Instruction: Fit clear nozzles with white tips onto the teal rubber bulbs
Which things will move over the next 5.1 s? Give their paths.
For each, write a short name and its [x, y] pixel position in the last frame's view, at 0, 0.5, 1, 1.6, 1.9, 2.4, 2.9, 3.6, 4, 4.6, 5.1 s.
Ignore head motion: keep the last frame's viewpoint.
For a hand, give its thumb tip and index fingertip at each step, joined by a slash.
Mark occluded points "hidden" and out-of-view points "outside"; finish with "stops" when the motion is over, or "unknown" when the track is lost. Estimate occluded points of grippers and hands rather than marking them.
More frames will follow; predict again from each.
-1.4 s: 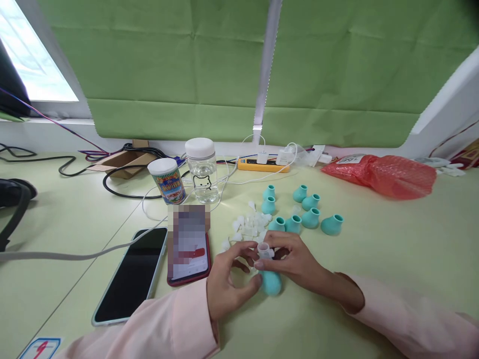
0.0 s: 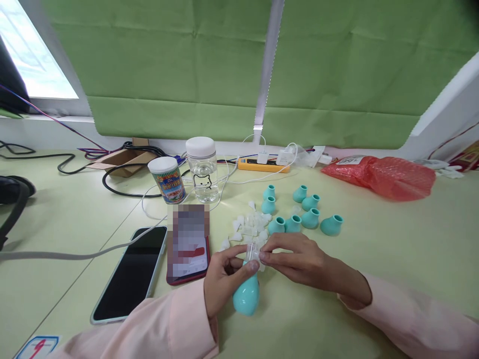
teal rubber bulb: [246, 294] [247, 302] [251, 297] [255, 289] [255, 295] [257, 299] [254, 296] [241, 274] [244, 282] [245, 279] [250, 287]
clear plastic nozzle: [253, 253] [254, 259] [254, 256] [250, 262] [252, 264] [253, 267] [250, 261] [245, 251] [261, 269] [262, 264] [264, 271]
left hand: [261, 263]/[258, 251] [268, 273]/[265, 274] [261, 267]/[257, 249] [264, 275]/[251, 267] [264, 281]/[250, 268] [266, 285]/[250, 273] [264, 274]/[248, 261] [251, 262]/[249, 246] [258, 281]/[255, 271] [259, 278]/[257, 263] [259, 289]/[262, 297]
right hand: [269, 261]/[262, 264] [276, 267]/[263, 271] [268, 260]/[262, 260] [264, 269]/[259, 270] [268, 274]/[262, 273] [266, 274]/[265, 275] [266, 267]/[260, 265] [264, 229]/[262, 232] [245, 230]/[244, 235] [251, 272]/[271, 276] [252, 279]/[276, 285]

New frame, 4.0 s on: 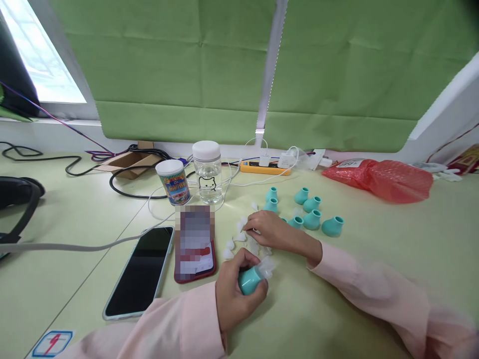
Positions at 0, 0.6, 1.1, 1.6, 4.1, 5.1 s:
teal rubber bulb: [250, 280] [250, 277] [256, 285] [266, 313] [313, 236] [313, 236]
clear plastic nozzle: [266, 267] [267, 263] [269, 269] [247, 220] hidden hidden
left hand: [263, 279]/[260, 269] [264, 277]/[262, 262] [265, 286]/[267, 294] [280, 321]/[276, 300] [281, 303]/[300, 296] [249, 252]/[257, 242]
right hand: [249, 230]/[248, 235] [256, 270]/[276, 274] [258, 276]/[281, 282] [237, 223]/[250, 226] [268, 274]/[256, 263] [266, 279]/[258, 275]

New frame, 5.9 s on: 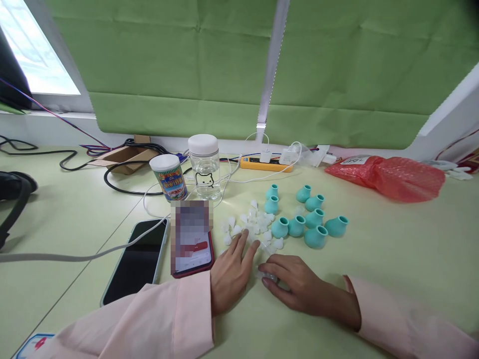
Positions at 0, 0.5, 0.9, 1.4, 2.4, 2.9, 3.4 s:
clear plastic nozzle: [269, 277] [268, 286] [268, 268] [266, 265] [270, 263] stops
left hand: [245, 266]/[258, 243] [245, 256]/[251, 248] [249, 257]/[257, 255] [259, 262]/[257, 255] [260, 265]/[261, 257] [262, 273]/[273, 268] [257, 269]/[276, 264]
right hand: [267, 279]/[260, 274] [266, 291]/[262, 284] [270, 276]/[266, 267] [269, 272]/[266, 264] [272, 271]/[269, 262] stops

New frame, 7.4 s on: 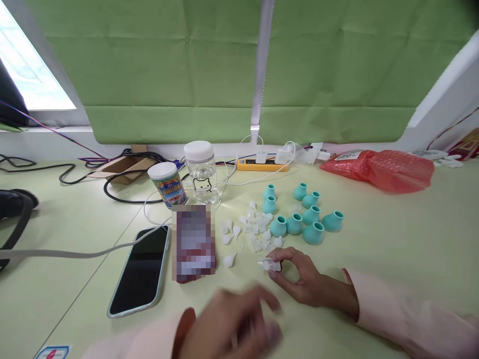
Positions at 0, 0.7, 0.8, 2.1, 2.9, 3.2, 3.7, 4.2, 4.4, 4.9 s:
teal rubber bulb: [314, 234] [314, 234] [314, 234] [281, 270] [280, 278] [285, 287] [274, 289] [235, 285] [237, 283] [242, 286]
clear plastic nozzle: [270, 265] [265, 279] [261, 278] [258, 264] [257, 271] [259, 281] [253, 263] [243, 255] [246, 259] [259, 274]
white silicone tip: hidden hidden hidden hidden hidden hidden [278, 241] [278, 241] [279, 243] [268, 263]
left hand: [256, 321]/[267, 300] [267, 280]/[265, 280] [265, 277]/[265, 277] [262, 266]/[262, 266] [262, 278]/[264, 280] [266, 288]/[271, 287] [262, 278]/[264, 275] [245, 254]/[251, 258] [258, 273]/[247, 259] [263, 282]/[267, 277]
right hand: [276, 272]/[273, 263] [276, 292]/[275, 275] [281, 283]/[284, 270] [278, 273]/[268, 262] [286, 290]/[285, 286] [291, 308]/[285, 299] [271, 322]/[254, 280] [281, 239]/[280, 237] [282, 243]/[286, 248] [278, 267]/[273, 263]

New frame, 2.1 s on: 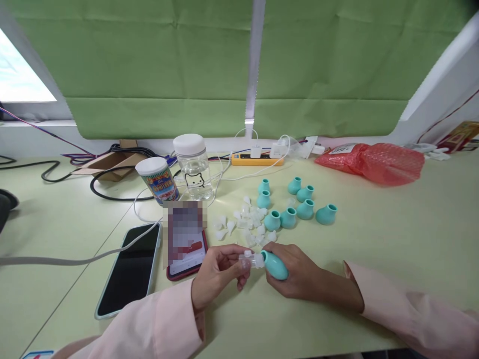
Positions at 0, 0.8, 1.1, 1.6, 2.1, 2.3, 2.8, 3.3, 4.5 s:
teal rubber bulb: [275, 265] [274, 273] [278, 281] [266, 285] [228, 282] [229, 281] [236, 283] [237, 285] [238, 296]
clear plastic nozzle: [251, 260] [250, 267] [252, 277] [245, 259] [236, 251] [239, 255] [252, 270] [253, 272] [253, 285]
white silicone tip: hidden hidden hidden [271, 236] [271, 236] [272, 238] [260, 259] [263, 264] [263, 277]
left hand: [255, 262]/[255, 262] [255, 274]/[257, 276] [259, 284]/[264, 283] [254, 274]/[256, 271] [237, 251]/[244, 254] [251, 269]/[239, 256] [256, 278]/[260, 272] [257, 279]/[262, 271] [258, 292]/[262, 273]
right hand: [272, 268]/[261, 258] [279, 284]/[278, 280] [284, 302]/[278, 294] [264, 318]/[247, 276] [274, 233]/[274, 232] [276, 238]/[280, 242] [270, 263]/[265, 259] [270, 271]/[259, 265] [270, 288]/[265, 283]

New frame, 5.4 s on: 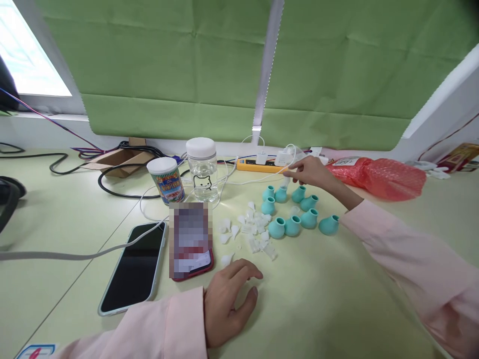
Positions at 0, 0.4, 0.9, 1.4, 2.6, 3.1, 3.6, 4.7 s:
clear plastic nozzle: [270, 252] [267, 250] [262, 258] [256, 276] [252, 274] [253, 276] [254, 277] [262, 275]
left hand: [253, 291]/[264, 284] [255, 293]/[265, 294] [256, 284]/[261, 267] [254, 280]/[256, 279] [256, 280]/[257, 273] [257, 278]/[261, 275] [257, 279]/[260, 280] [256, 280]/[264, 279]
right hand: [285, 173]/[288, 174] [269, 252]/[263, 245] [272, 270]/[263, 263] [274, 264]/[271, 256] [265, 277]/[258, 270] [266, 280]/[259, 271] [269, 280]/[263, 277] [272, 247]/[268, 232]

